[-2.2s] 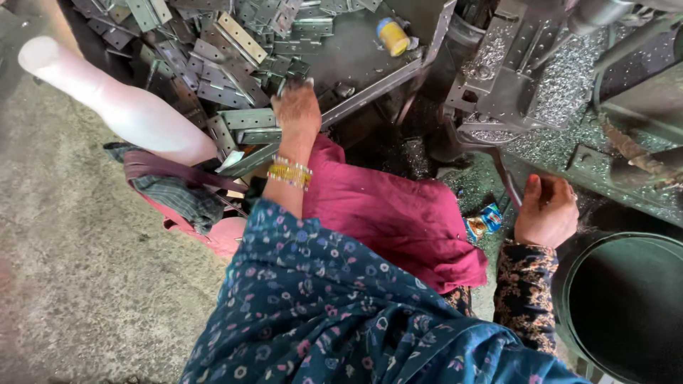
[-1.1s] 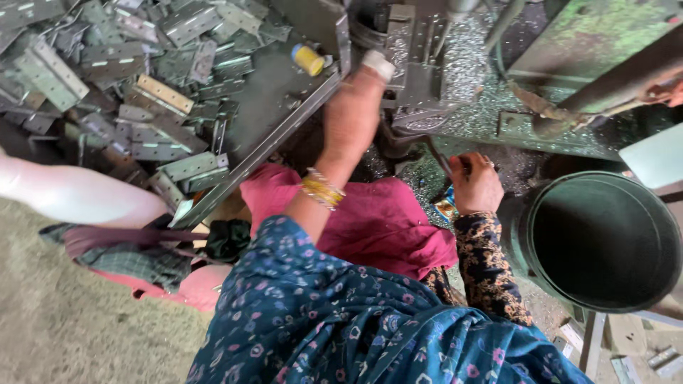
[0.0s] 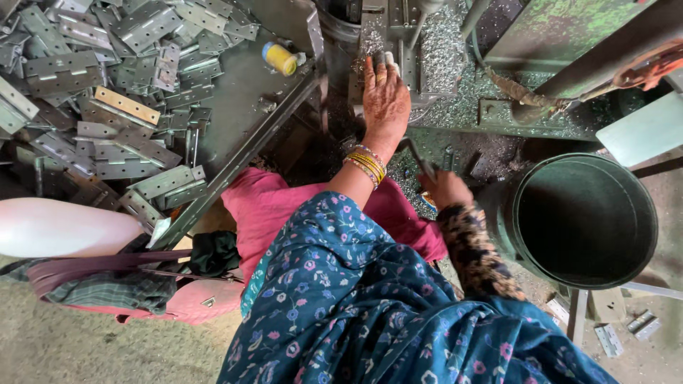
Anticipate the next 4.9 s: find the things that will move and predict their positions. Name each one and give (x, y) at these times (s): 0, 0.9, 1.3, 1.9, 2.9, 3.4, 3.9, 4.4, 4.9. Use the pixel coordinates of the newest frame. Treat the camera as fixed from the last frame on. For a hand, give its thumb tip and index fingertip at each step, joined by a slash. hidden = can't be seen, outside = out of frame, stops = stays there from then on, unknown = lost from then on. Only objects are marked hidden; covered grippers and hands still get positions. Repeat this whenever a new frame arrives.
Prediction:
steel hinge: (379, 60) (377, 50) (380, 39) (380, 30) (383, 50) (384, 59) hidden hidden hidden
left hand: (401, 88)/(390, 68) (394, 77)/(390, 63) (398, 70)/(393, 66) (397, 60)/(395, 42) (425, 80)/(419, 78) (411, 88)/(398, 79) (407, 91)/(394, 69) (400, 93)/(394, 86) (406, 90)/(397, 75)
right hand: (419, 176)/(436, 183) (417, 178)/(430, 185) (418, 177)/(431, 181) (425, 175)/(439, 181) (432, 154)/(441, 154) (423, 163)/(437, 168) (419, 170)/(432, 179) (417, 172)/(432, 183) (419, 180)/(433, 176)

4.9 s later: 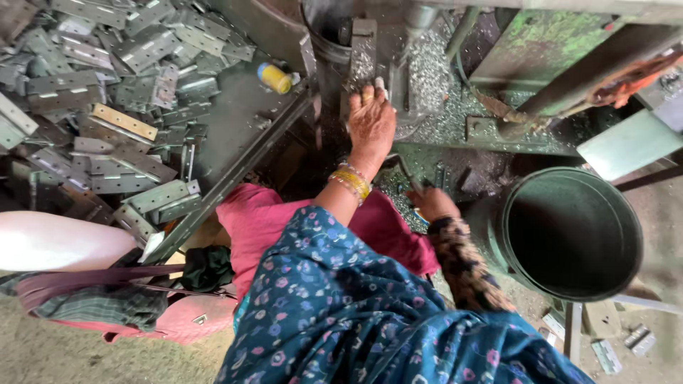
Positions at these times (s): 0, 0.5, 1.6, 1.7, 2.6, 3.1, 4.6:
bent metal press lever: (409, 175) (414, 169) (410, 157) (409, 156) (405, 163) (406, 165) (411, 169)
steel hinge: hidden hidden hidden (196, 83) (378, 79) (366, 80) (369, 60)
left hand: (391, 107)/(383, 93) (389, 93)/(385, 91) (241, 112)/(235, 99) (201, 97)/(190, 83) (375, 79)/(373, 64) (396, 114)/(382, 104) (387, 84)/(380, 69)
right hand: (409, 194)/(423, 190) (414, 192)/(429, 195) (420, 168)/(434, 164) (417, 167)/(431, 162) (413, 175)/(423, 168) (408, 175)/(420, 168) (413, 191)/(425, 194)

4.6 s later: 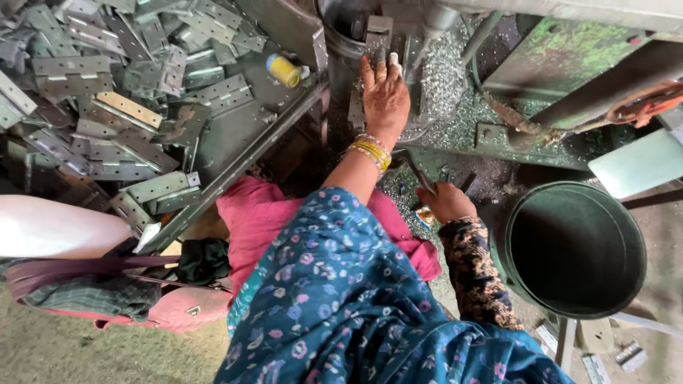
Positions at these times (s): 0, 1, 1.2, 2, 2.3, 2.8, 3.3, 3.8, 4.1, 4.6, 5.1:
bent metal press lever: (418, 173) (423, 175) (419, 170) (414, 181) (420, 172) (421, 175) (423, 170) (425, 162) stops
steel hinge: (224, 95) (224, 95) (224, 95) (224, 95) (224, 95) (224, 95) (224, 95) (224, 95) (218, 77) (217, 84) (215, 102)
left hand: (400, 84)/(393, 68) (420, 90)/(415, 86) (398, 120)/(389, 101) (404, 91)/(399, 83) (402, 94)/(398, 97) (404, 77)/(397, 76) (307, 101)/(300, 90) (250, 91)/(231, 79) (243, 87)/(221, 68) (231, 90)/(213, 84) (221, 79)/(222, 67)
right hand: (420, 196)/(432, 199) (417, 187)/(435, 188) (413, 188)/(433, 188) (414, 198)/(430, 202) (418, 194)/(435, 197) (422, 197)/(436, 199) (425, 192)/(441, 194) (424, 182)/(438, 185) (425, 178)/(436, 180) (421, 179)/(437, 179) (419, 179)/(434, 182)

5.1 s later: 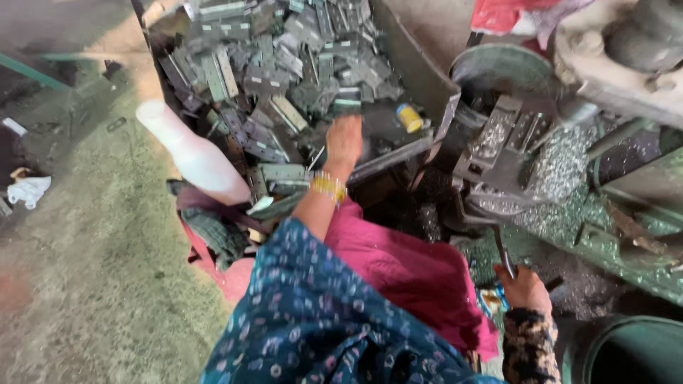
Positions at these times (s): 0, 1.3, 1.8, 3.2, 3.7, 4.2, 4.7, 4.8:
bent metal press lever: (503, 250) (502, 255) (490, 264) (503, 251) (492, 263) (504, 254) (493, 261) (493, 265)
steel hinge: (359, 141) (500, 150) (503, 142) hidden hidden hidden hidden hidden
left hand: (356, 124)/(360, 115) (508, 178)/(505, 160) (510, 170)/(507, 159) (506, 198)/(495, 190) (504, 186)/(502, 179) (508, 180)/(505, 174) (512, 171)/(504, 170) (509, 170)/(503, 163)
right hand: (496, 266)/(511, 276) (492, 280)/(509, 290) (486, 284)/(502, 285) (520, 254)/(530, 262) (484, 275)/(497, 290) (493, 275)/(507, 287) (492, 277)/(505, 285) (487, 280)/(494, 287)

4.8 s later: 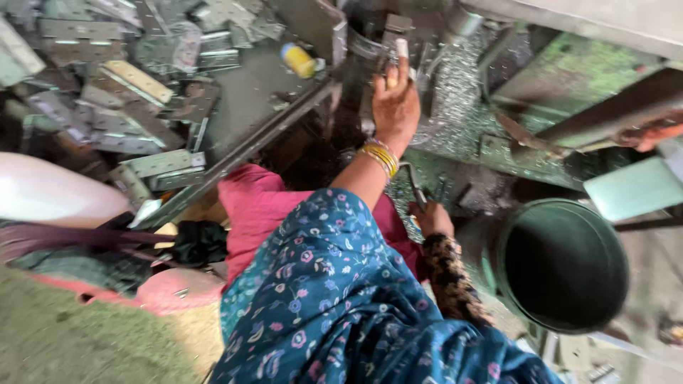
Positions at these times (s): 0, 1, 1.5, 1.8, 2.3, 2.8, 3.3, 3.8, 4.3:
bent metal press lever: (415, 187) (429, 164) (431, 156) (428, 163) (422, 167) (420, 177) (420, 180) (416, 188) (413, 191)
steel hinge: hidden hidden hidden hidden (212, 101) (394, 106) (396, 81) (398, 88) (395, 87)
left hand: (411, 89)/(404, 83) (221, 152)/(167, 149) (251, 99)/(211, 95) (206, 117)/(166, 93) (229, 111)/(226, 115) (384, 99)/(386, 77) (420, 111)/(407, 97) (412, 122)/(405, 115) (407, 118)/(401, 112)
right hand: (413, 202)/(420, 206) (447, 176)/(453, 178) (453, 175)/(458, 174) (445, 178)/(452, 177) (432, 182)/(443, 183) (419, 195)/(437, 184) (415, 194)/(429, 198) (411, 198)/(424, 201) (411, 199)/(423, 205)

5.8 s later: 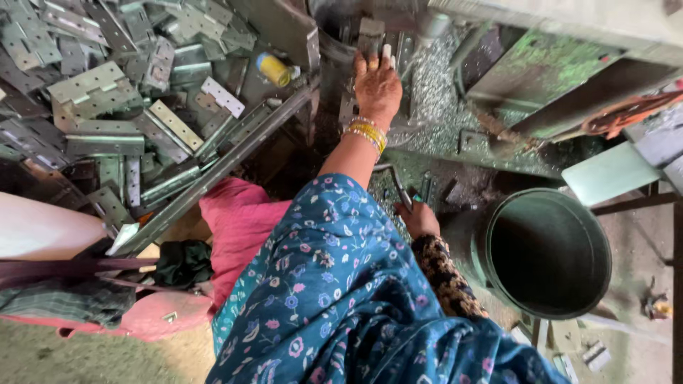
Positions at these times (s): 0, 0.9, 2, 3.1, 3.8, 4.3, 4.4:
bent metal press lever: (399, 189) (400, 166) (401, 186) (403, 184) (405, 171) (407, 174) (400, 189)
steel hinge: hidden hidden hidden (233, 70) (374, 94) (376, 82) (375, 79)
left hand: (392, 72)/(386, 57) (396, 123)/(380, 96) (391, 93)/(385, 89) (231, 90)/(213, 79) (391, 123)/(380, 111) (389, 105)/(382, 93) (390, 100)/(380, 80)
right hand: (397, 201)/(407, 206) (410, 172)/(422, 172) (403, 201)/(416, 204) (399, 203)/(411, 204) (405, 187)/(424, 192) (406, 199)/(422, 202) (401, 202)/(415, 204)

